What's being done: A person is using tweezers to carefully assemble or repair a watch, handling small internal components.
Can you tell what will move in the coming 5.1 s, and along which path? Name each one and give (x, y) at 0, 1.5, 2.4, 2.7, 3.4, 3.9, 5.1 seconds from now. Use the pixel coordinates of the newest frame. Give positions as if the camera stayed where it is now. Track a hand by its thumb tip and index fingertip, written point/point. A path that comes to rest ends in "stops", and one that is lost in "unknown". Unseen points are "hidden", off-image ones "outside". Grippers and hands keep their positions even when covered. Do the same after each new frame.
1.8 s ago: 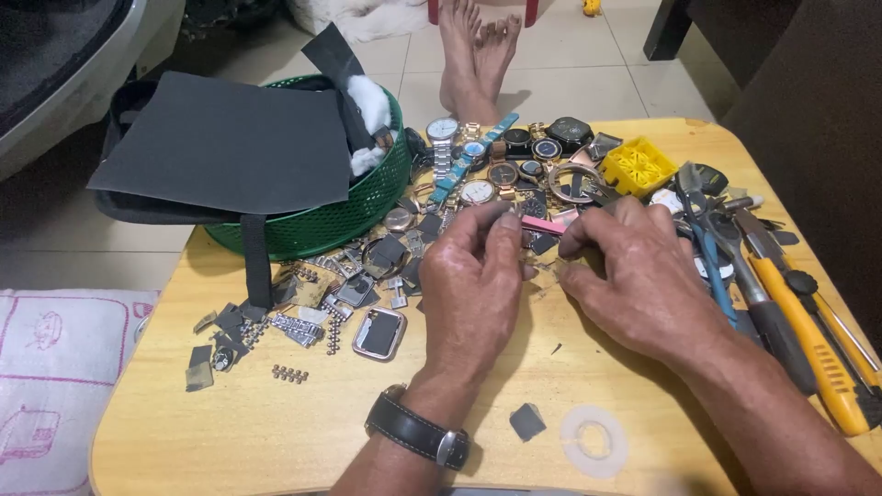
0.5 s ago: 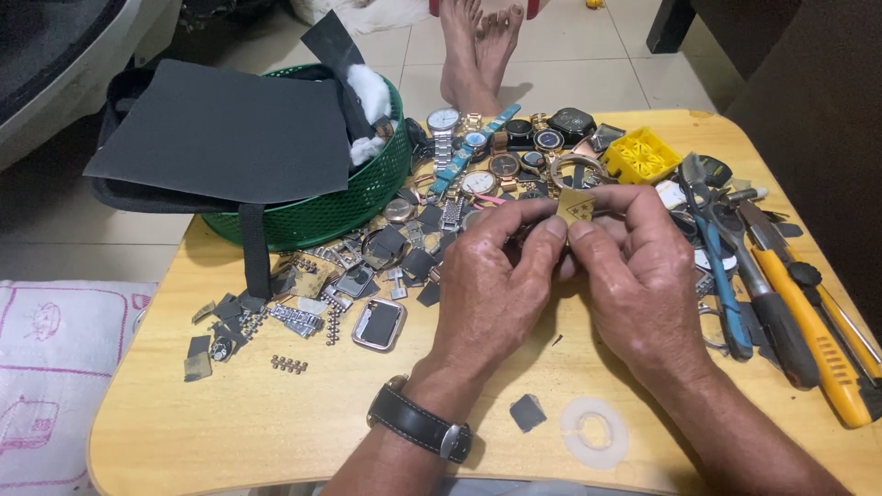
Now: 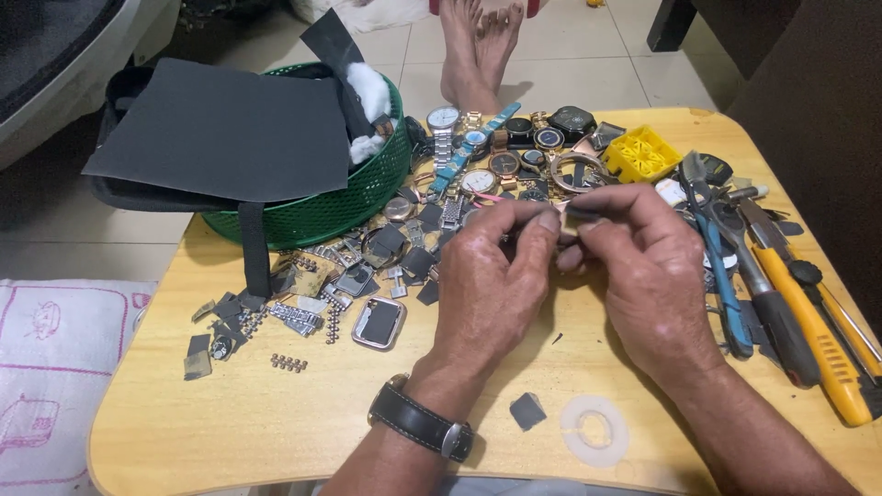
small dark sandpaper piece: (579, 218) (570, 222) (554, 231) (548, 234) (551, 229) (553, 229) (554, 238)
small rose-gold watch case: (401, 208) hidden (465, 216) (476, 221) (519, 225) (540, 234) (537, 226)
dark ring-shaped watch case: (513, 242) (422, 214) stops
left hand: (550, 227)/(554, 221) (409, 232)/(409, 195) (474, 214)/(465, 208) (473, 225)/(460, 228) (512, 233)/(508, 200) (527, 232)/(538, 211) (538, 238)/(531, 205)
right hand: (588, 229)/(578, 201) (579, 222)/(580, 198) (520, 261)/(490, 256) (570, 243)/(553, 222) (567, 224)/(572, 190) (563, 219)/(548, 211) (565, 222)/(553, 226)

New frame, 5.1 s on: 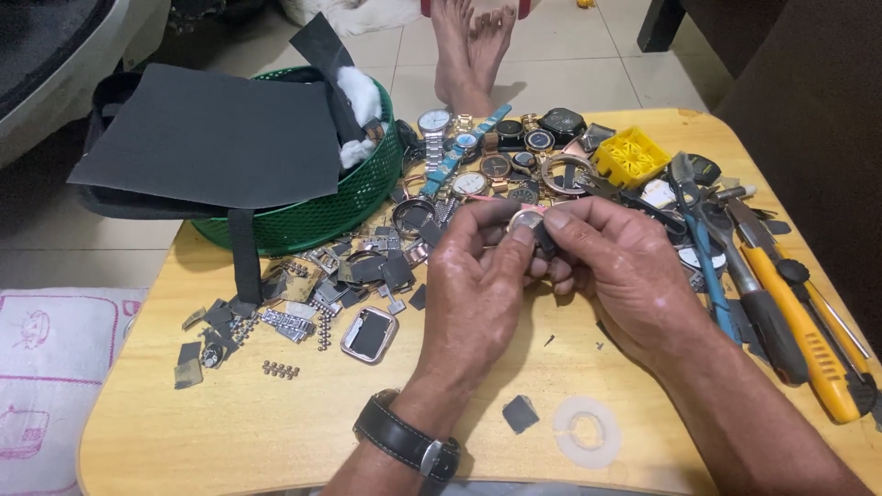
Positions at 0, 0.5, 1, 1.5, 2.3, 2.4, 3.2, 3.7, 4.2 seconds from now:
small dark sandpaper piece: (544, 238) (547, 227) (562, 212) (546, 229) (546, 232) (547, 227) stops
left hand: (528, 239)/(521, 207) (549, 252)/(530, 202) (543, 233)/(556, 232) (534, 233)/(547, 229) (527, 239)/(515, 207) (529, 239)/(528, 208) (529, 235)/(533, 211) stops
right hand: (555, 223)/(543, 227) (563, 224)/(549, 223) (583, 208)/(562, 197) (566, 218)/(551, 218) (559, 226)/(540, 208) (560, 223)/(548, 203) stops

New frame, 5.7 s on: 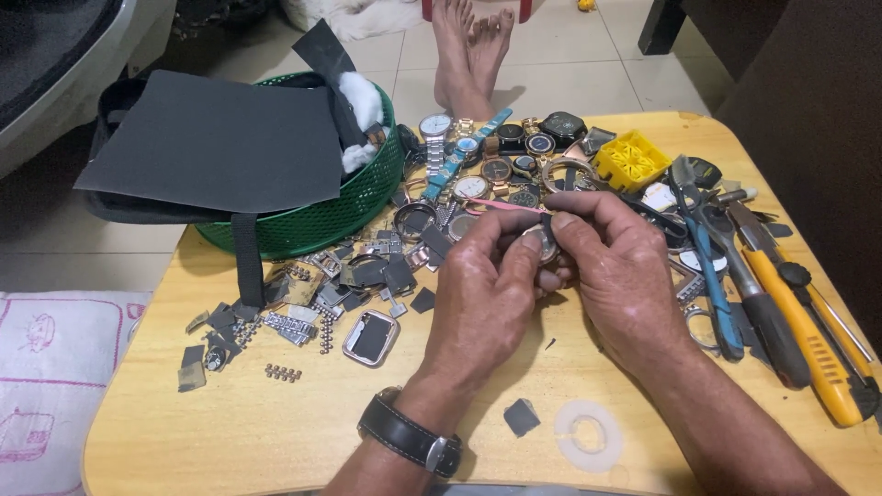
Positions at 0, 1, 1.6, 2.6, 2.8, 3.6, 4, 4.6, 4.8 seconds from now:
left hand: (538, 245)/(549, 222) (544, 243)/(540, 212) (539, 248)/(531, 211) (546, 249)/(541, 233) (537, 240)/(539, 229) (526, 231)/(533, 223) (528, 232)/(531, 223) (531, 232)/(539, 215) (522, 229)/(529, 208)
right hand: (558, 226)/(548, 200) (558, 226)/(552, 225) (579, 210)/(569, 212) (572, 212)/(561, 217) (558, 217)/(549, 222) (555, 223)/(551, 217) (553, 223)/(549, 218) (556, 220)/(550, 218) (551, 227)/(546, 225)

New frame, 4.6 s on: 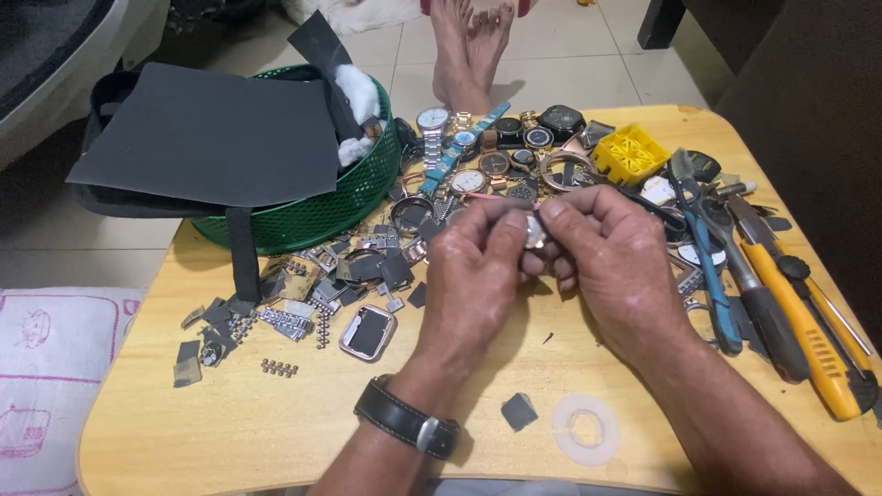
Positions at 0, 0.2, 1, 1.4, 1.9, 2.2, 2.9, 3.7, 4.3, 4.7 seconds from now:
left hand: (527, 226)/(536, 209) (518, 223)/(526, 202) (523, 219)/(538, 219) (516, 216)/(535, 215) (519, 217)/(534, 205) (516, 216)/(531, 199) (516, 213)/(526, 201) (517, 209)/(541, 207) stops

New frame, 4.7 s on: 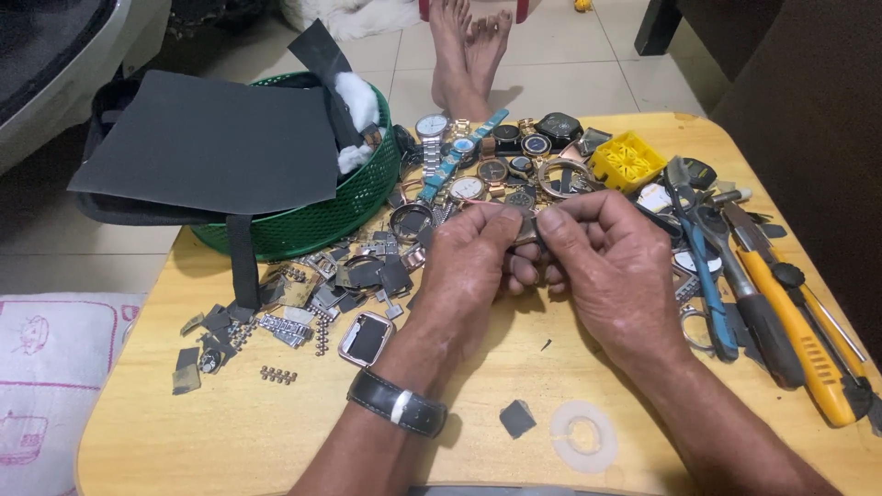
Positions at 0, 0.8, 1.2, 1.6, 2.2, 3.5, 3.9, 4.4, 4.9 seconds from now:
left hand: (512, 213)/(528, 217) (513, 214)/(524, 220) (514, 213)/(529, 218) (521, 219)/(530, 221) (527, 223)/(538, 228) (531, 224)/(543, 209) (525, 217)/(531, 198) (518, 213)/(535, 216) (522, 215)/(542, 220)

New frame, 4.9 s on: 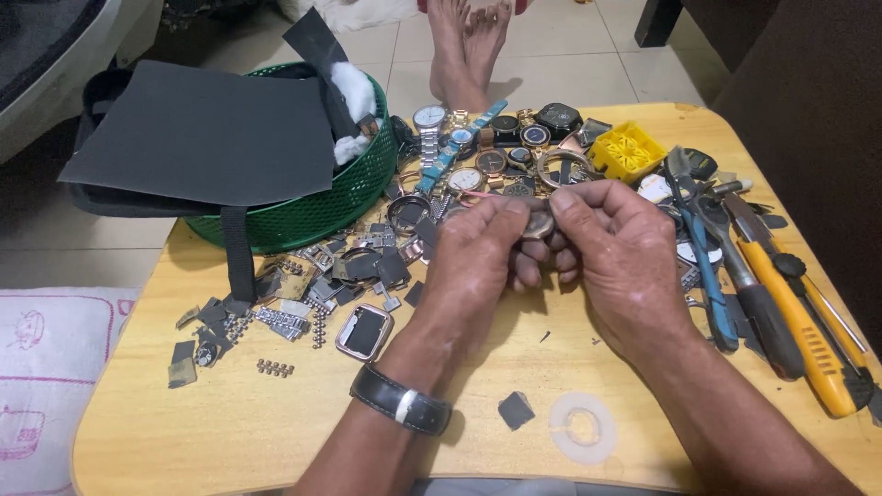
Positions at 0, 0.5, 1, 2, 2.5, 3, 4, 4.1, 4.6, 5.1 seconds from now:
small dark sandpaper piece: (553, 215) (542, 218) (532, 225) (540, 220) (549, 216) (540, 221) (549, 216) (554, 210) (541, 216) (549, 213)
small rose-gold watch case: (537, 223) (524, 210) (520, 207) (526, 213) (537, 222) (525, 214) (533, 216) (544, 229) stops
left hand: (522, 206)/(542, 211) (509, 196)/(524, 190) (507, 196)/(521, 207) (513, 199)/(524, 197) (522, 206)/(539, 211) (508, 202)/(528, 200) (519, 200)/(538, 206) (533, 207)/(548, 221) (526, 207)/(543, 210) (529, 210)/(541, 215)
right hand: (560, 205)/(555, 198) (558, 209)/(552, 198) (540, 218)/(540, 211) (552, 212)/(550, 204) (559, 209)/(557, 199) (551, 213)/(549, 202) (556, 207)/(549, 203) (564, 202)/(556, 202) (555, 207)/(546, 209) (560, 207)/(552, 195)

